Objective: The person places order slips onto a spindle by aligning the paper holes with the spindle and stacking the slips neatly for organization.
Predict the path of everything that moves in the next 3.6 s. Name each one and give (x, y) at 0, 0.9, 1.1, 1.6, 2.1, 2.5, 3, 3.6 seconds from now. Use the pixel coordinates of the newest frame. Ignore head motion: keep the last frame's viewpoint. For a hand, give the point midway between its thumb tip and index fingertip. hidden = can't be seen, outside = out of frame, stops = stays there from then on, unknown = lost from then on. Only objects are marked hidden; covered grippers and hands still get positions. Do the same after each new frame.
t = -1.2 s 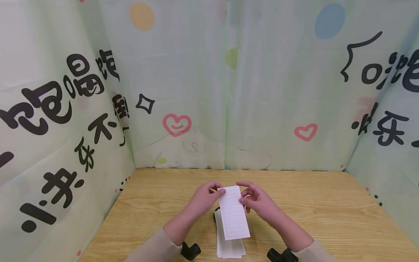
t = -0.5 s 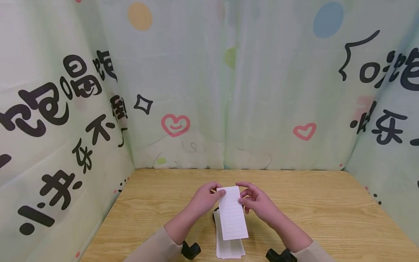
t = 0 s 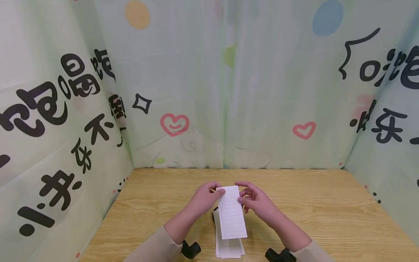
white lined order slip: (232, 213) (231, 213) (231, 213) (231, 214) (231, 219) (229, 221) (228, 226) (229, 230)
left hand: (230, 190) (230, 190) (230, 190) (228, 190) (228, 195) (227, 197) (227, 201) (226, 205)
right hand: (241, 190) (240, 190) (240, 190) (239, 192) (239, 195) (239, 198) (238, 203) (237, 206)

